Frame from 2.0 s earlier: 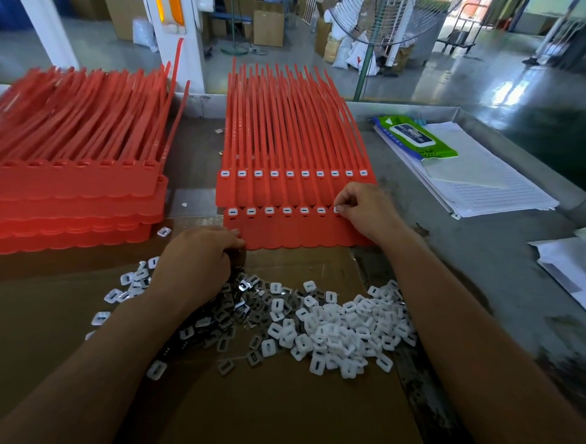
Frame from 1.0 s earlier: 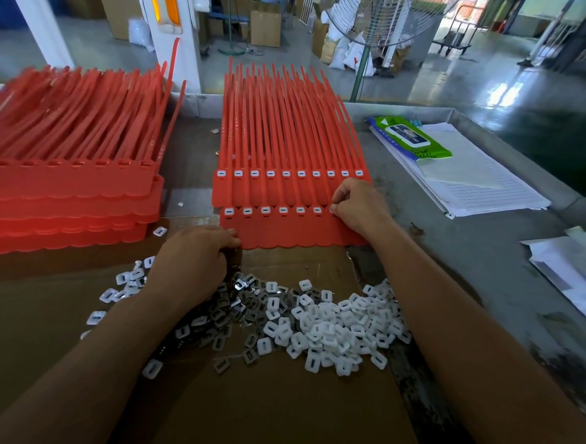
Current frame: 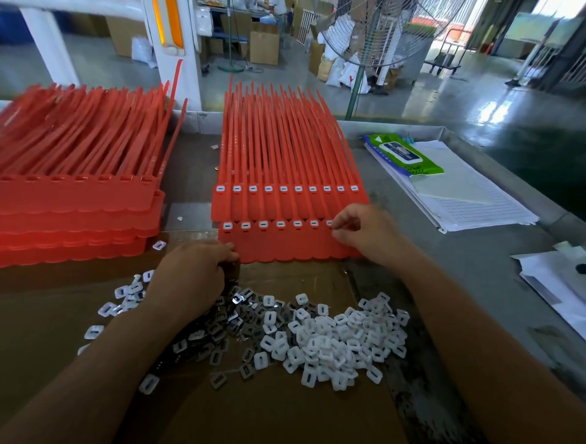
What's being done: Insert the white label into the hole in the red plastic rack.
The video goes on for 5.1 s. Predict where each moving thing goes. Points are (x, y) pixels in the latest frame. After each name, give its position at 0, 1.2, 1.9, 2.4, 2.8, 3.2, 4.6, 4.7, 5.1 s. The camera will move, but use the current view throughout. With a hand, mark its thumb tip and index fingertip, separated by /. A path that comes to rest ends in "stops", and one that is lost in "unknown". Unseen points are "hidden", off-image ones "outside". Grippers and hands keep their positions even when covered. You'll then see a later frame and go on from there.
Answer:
small white slotted label: hidden (321, 313) (335, 279) (345, 256) (358, 225) (346, 220) (343, 224) stops
right hand: (328, 230)/(330, 226) (310, 309)/(310, 304) (319, 285)/(324, 293) (340, 255)/(338, 250) (356, 219)/(354, 219) (345, 214)/(343, 213) (340, 218)/(342, 219) stops

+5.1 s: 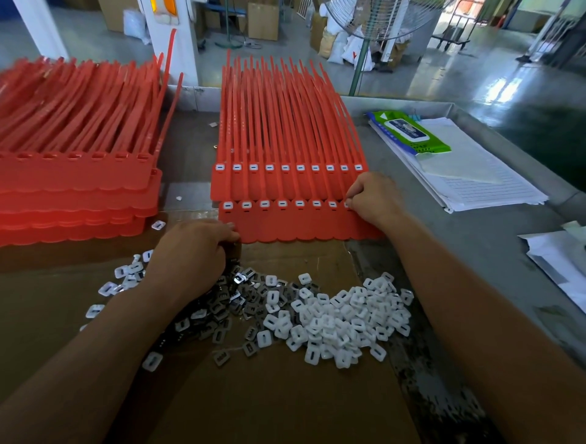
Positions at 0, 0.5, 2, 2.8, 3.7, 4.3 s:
right hand: (344, 199)/(340, 199) (346, 200)/(344, 201) (350, 215)/(347, 211) (365, 331)/(354, 304) (359, 277)/(358, 273) (364, 264)/(365, 264)

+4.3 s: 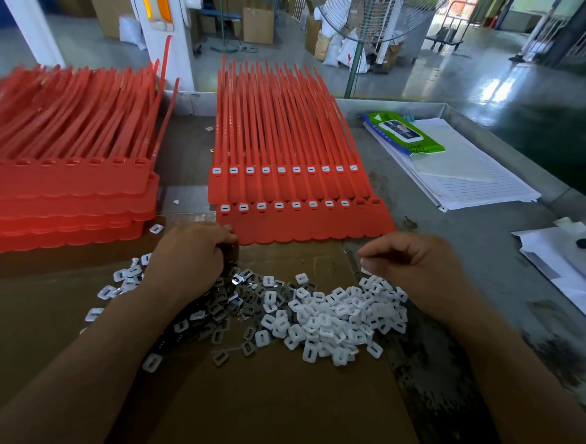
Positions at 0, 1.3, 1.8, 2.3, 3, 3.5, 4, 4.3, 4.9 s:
small white slotted label: (366, 270) (362, 197) (359, 204) stops
right hand: (359, 263)/(358, 263) (362, 195)/(357, 190) (357, 203)/(354, 199) (356, 203)/(353, 198) (358, 202)/(357, 194) (357, 200)/(360, 195) (367, 213)/(364, 208) (375, 261)/(376, 251) (370, 295)/(367, 282)

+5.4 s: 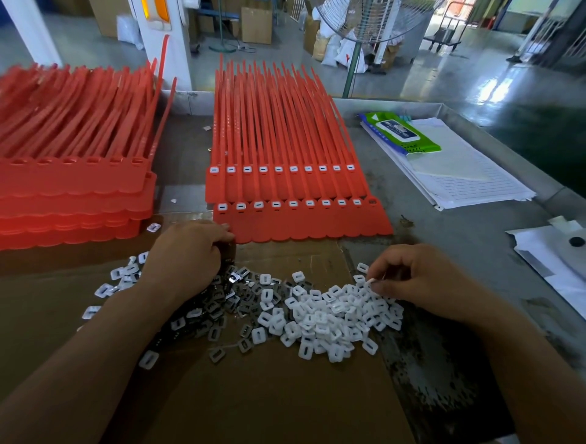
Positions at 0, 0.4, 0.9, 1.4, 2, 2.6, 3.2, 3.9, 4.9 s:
small white slotted label: (371, 282) (376, 270) (379, 258) (389, 207) (372, 199) (371, 203) stops
right hand: (364, 286)/(368, 284) (367, 272)/(383, 281) (369, 264)/(372, 256) (388, 207)/(384, 199) (371, 192)/(365, 189) (369, 200)/(365, 197) (366, 203)/(364, 192) (372, 212)/(366, 195) (366, 199)/(364, 194)

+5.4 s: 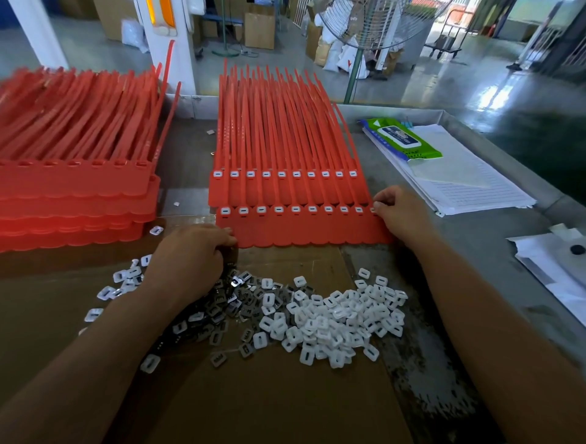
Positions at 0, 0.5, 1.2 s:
red plastic rack of seal ties: (296, 221) (295, 220) (297, 185)
right hand: (372, 202)/(372, 200) (371, 209)/(375, 206) (367, 187)/(372, 163)

